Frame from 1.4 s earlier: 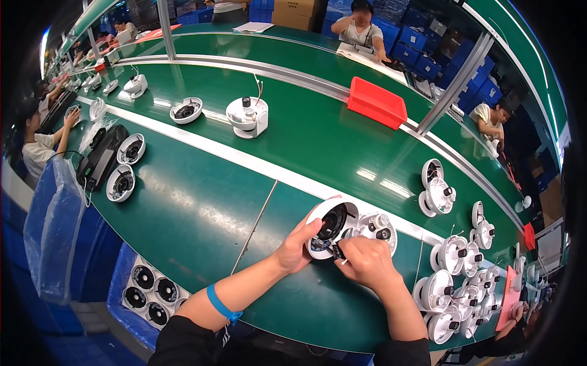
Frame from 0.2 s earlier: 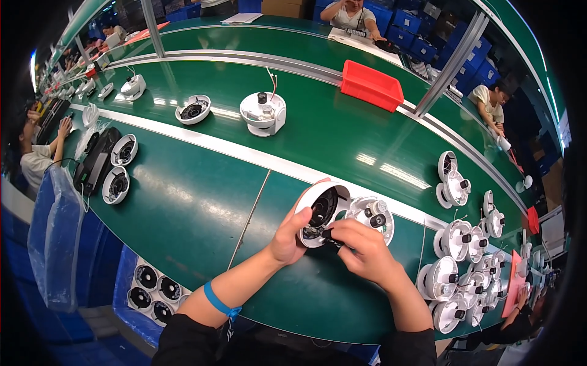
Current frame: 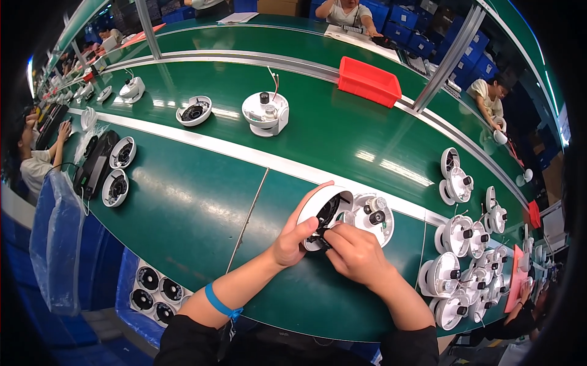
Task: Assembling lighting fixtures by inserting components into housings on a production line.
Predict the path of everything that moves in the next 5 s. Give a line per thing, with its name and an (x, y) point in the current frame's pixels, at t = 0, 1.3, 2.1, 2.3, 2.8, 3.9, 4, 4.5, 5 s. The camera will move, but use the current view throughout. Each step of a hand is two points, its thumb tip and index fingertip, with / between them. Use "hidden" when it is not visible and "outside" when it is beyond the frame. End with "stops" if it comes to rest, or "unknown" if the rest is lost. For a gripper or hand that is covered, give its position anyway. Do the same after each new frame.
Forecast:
white round cover with black insert: (324, 217) (337, 213) (360, 210) (360, 209) (387, 221) (435, 152) (441, 150) (459, 165) (459, 165)
white fixture base with wires: (371, 218) (371, 218) (371, 218) (371, 218) (371, 218) (426, 184) (427, 177) (461, 192) (461, 192)
white round cover with black insert: (194, 111) (194, 111) (194, 111) (194, 111) (194, 111) (274, 132) (280, 142) (335, 211) (332, 209)
white fixture base with wires: (265, 113) (265, 113) (265, 113) (265, 113) (265, 113) (265, 113) (265, 113) (387, 158) (390, 223)
left hand: (314, 217)/(330, 183) (331, 232)/(330, 186) (320, 206)/(330, 186) (325, 211)/(329, 187) (343, 221)/(344, 197) (274, 148)/(262, 137) (273, 153)/(262, 141) (305, 177)/(308, 173) (296, 183)/(319, 184)
right hand: (330, 248)/(327, 234) (330, 246)/(329, 239) (332, 243)/(329, 233) (330, 244)/(330, 237) (344, 250)/(344, 246) (420, 166)/(423, 160) (420, 163)/(424, 155) (375, 154)/(382, 139) (376, 228)/(368, 211)

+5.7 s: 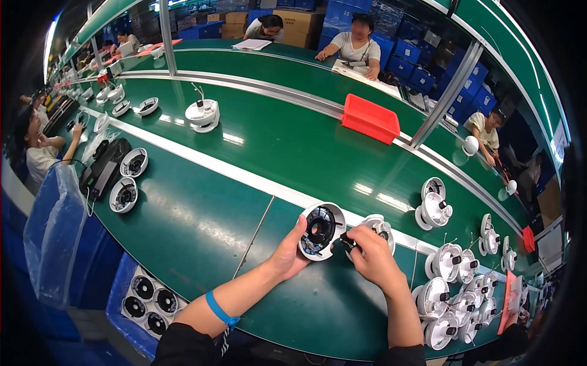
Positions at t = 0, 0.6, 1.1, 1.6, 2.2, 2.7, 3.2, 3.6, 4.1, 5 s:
white round cover with black insert: (321, 231) (317, 234) (322, 233) (330, 236) (326, 229) (336, 227) (343, 230) (341, 229) (352, 228) (320, 240)
white fixture base with wires: (375, 235) (369, 240) (369, 240) (369, 240) (369, 240) (369, 240) (369, 240) (369, 240) (369, 240) (351, 261)
left hand: (298, 213)/(328, 215) (300, 215)/(329, 217) (318, 241)/(332, 214) (332, 271)/(340, 219) (302, 228)/(327, 218) (323, 249)/(329, 212) (330, 254)/(332, 213) (299, 211)/(327, 209) (324, 231)/(327, 210) (309, 225)/(304, 212)
right hand: (354, 248)/(349, 237) (356, 244)/(351, 235) (336, 265)/(334, 254) (337, 262)/(337, 255) (337, 258)/(332, 246) (324, 267)/(327, 257) (336, 254)/(336, 243) (350, 245)/(345, 232) (328, 261)/(327, 256) (362, 264)/(355, 248)

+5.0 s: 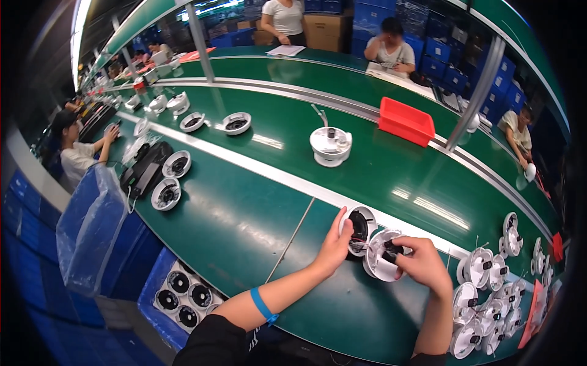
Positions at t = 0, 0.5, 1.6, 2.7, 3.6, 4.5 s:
white round cover with black insert: (359, 230) (390, 185) (492, 208) stops
white fixture base with wires: (385, 255) (411, 206) (494, 227) stops
white fixture base with wires: (330, 146) (330, 146) (365, 158) (403, 234) (395, 233) (411, 229)
white round cover with black insert: hidden hidden hidden hidden (203, 294) (265, 204)
left hand: (350, 222)/(346, 210) (229, 320)/(247, 321) (215, 314)/(209, 309) (151, 225)/(155, 234) (203, 296)/(203, 297) (254, 199)/(242, 210)
right hand: (396, 261)/(390, 246) (433, 188)/(432, 178) (369, 149)/(374, 139) (417, 228)/(417, 211) (414, 235)/(410, 221) (383, 231)/(382, 219)

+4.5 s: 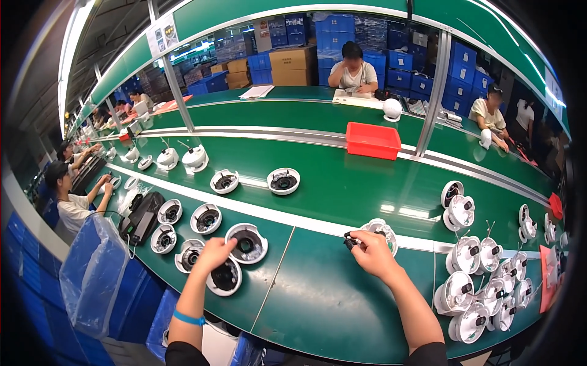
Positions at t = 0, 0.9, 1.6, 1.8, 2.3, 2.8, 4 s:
white fixture base with wires: (378, 237) (379, 236) (365, 242) stops
white round cover with black insert: (283, 180) (301, 193) (321, 241) (320, 244) (318, 242) (323, 243) (326, 242)
white round cover with black insert: (223, 276) (214, 252) stops
white round cover with black insert: (246, 243) (239, 211) stops
left hand: (236, 241)/(228, 252) (299, 195)/(285, 179) (302, 227)/(324, 225) (305, 236)/(324, 221) (319, 248)/(324, 219) (324, 259)/(332, 222) (333, 258)/(328, 220)
right hand: (354, 246)/(350, 235) (353, 243)/(351, 238) (341, 263)/(339, 253) (335, 269)/(331, 259) (333, 269)/(331, 261) (338, 261)/(338, 257) (331, 272)/(336, 268)

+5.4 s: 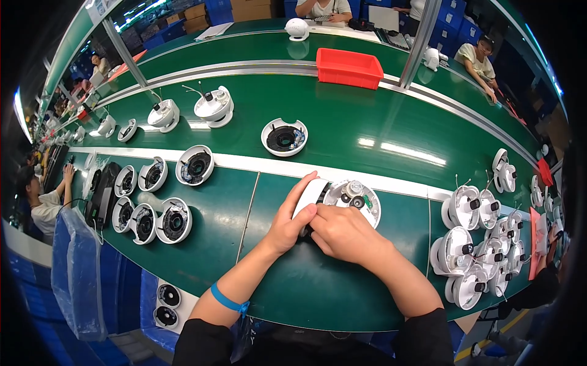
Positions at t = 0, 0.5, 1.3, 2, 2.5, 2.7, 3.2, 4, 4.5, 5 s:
white fixture base with wires: (354, 204) (354, 204) (362, 227) (358, 136) (354, 153) stops
white round cover with black insert: (310, 203) (323, 202) (363, 216) (387, 108) (388, 137) stops
white round cover with black insert: (284, 137) (284, 137) (287, 156) (279, 189) (265, 181) (261, 185) (292, 210) (294, 212) (296, 214) (288, 211)
white fixture base with wires: (214, 107) (214, 107) (214, 107) (214, 107) (242, 108) (261, 124) (355, 204) (348, 202) (354, 204) (354, 204)
left hand: (312, 204)/(314, 173) (292, 186)/(303, 173) (279, 159)/(271, 153) (266, 179)/(273, 176) (249, 173)/(265, 166) (234, 174)/(266, 164) (269, 187)/(303, 179) (275, 188)/(311, 183) (279, 189)/(314, 185) (271, 189)/(306, 177)
right hand: (318, 229)/(318, 225) (330, 216)/(332, 204) (367, 205)/(351, 191) (352, 114)/(351, 110) (264, 104)/(266, 92) (296, 121)/(295, 113) (375, 207)/(366, 178) (350, 219)/(331, 204) (343, 228)/(329, 221) (330, 230)/(317, 221)

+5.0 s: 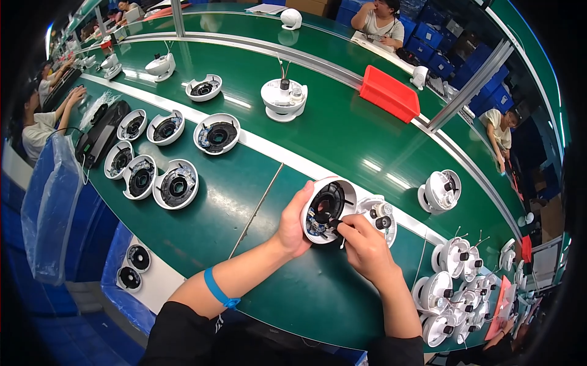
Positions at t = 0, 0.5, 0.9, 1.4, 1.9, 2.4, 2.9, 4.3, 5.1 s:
white round cover with black insert: (328, 210) (330, 210) (334, 215) (341, 224) (328, 208) (337, 214) (332, 205) (348, 215) (398, 196)
white fixture base with wires: (375, 221) (375, 221) (375, 221) (375, 221) (375, 221) (375, 221) (375, 221) (375, 221) (413, 225)
left hand: (306, 181)/(339, 180) (311, 183)/(338, 179) (323, 201)/(344, 182) (339, 225)/(356, 193) (305, 182)/(337, 178) (327, 205)/(343, 181) (313, 184)/(332, 170) (350, 211)/(353, 186) (338, 163)/(324, 149)
right hand: (346, 239)/(339, 226) (337, 240)/(338, 228) (336, 246)/(340, 235) (341, 241)/(344, 237) (346, 236)/(343, 223) (332, 247)/(332, 236) (347, 228)/(346, 213) (349, 242)/(352, 239) (436, 197)/(433, 197)

